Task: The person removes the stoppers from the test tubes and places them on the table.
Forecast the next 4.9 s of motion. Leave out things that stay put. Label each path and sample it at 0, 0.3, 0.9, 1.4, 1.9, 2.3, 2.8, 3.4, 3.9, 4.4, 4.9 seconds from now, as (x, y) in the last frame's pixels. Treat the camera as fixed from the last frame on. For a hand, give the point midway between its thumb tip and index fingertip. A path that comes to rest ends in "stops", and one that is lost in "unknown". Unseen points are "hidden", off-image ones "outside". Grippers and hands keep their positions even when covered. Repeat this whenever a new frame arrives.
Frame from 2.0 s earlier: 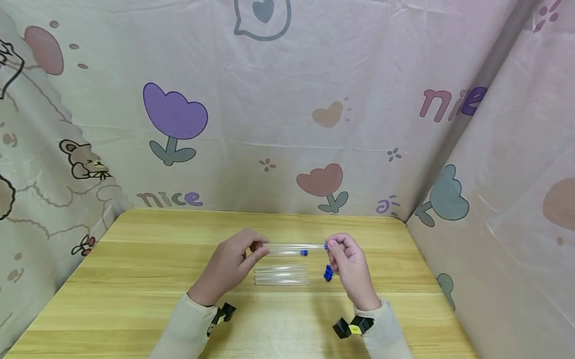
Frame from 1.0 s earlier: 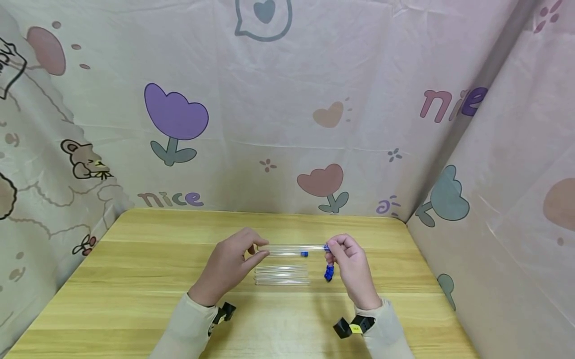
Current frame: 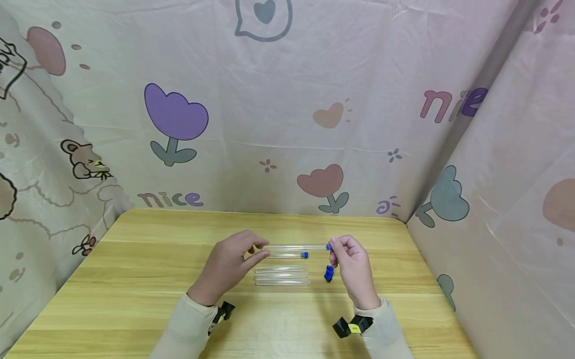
left hand: (262, 252) (262, 253) (260, 252) (258, 253) (259, 251) (261, 251) (259, 258) (247, 258) (260, 249) stops
right hand: (327, 245) (327, 244) (325, 244) (324, 243) (324, 243) (324, 242) (323, 243) (319, 246) (323, 243) (319, 249) (316, 255)

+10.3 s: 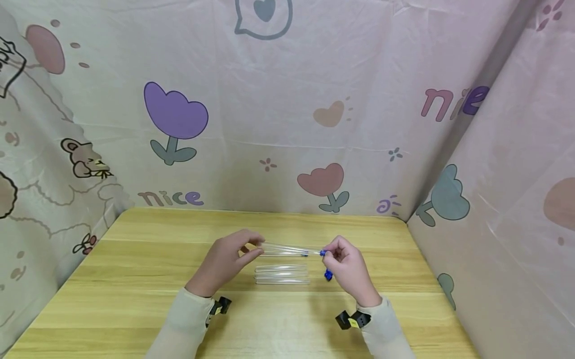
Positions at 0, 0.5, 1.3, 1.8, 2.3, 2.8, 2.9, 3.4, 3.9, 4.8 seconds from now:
clear test tube: (291, 249) (290, 251) (289, 255) (283, 248) (284, 259) (283, 260) (283, 260) (282, 263) stops
blue stopper: (323, 253) (322, 254) (320, 256) (326, 246) (324, 247) (327, 246) (327, 246) (332, 250) (333, 260) (331, 264)
left hand: (257, 249) (260, 256) (246, 261) (249, 252) (251, 256) (252, 257) (252, 258) (252, 265) (252, 268) (247, 255)

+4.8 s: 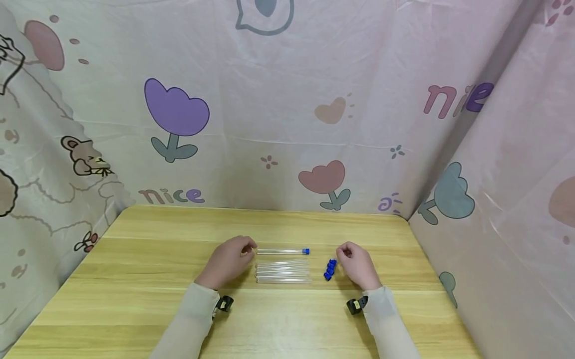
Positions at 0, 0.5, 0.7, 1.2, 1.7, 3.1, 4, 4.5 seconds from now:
clear test tube: (281, 251) (281, 251) (281, 251) (281, 251) (281, 251) (278, 245) (288, 242) (293, 246)
blue stopper: (306, 251) (306, 251) (306, 251) (306, 251) (306, 251) (302, 241) (320, 240) (325, 246)
left hand: (249, 253) (248, 239) (247, 239) (245, 241) (246, 246) (251, 252) (252, 250) (258, 247)
right hand: (332, 253) (326, 246) (322, 246) (321, 247) (319, 249) (317, 251) (316, 241) (319, 246)

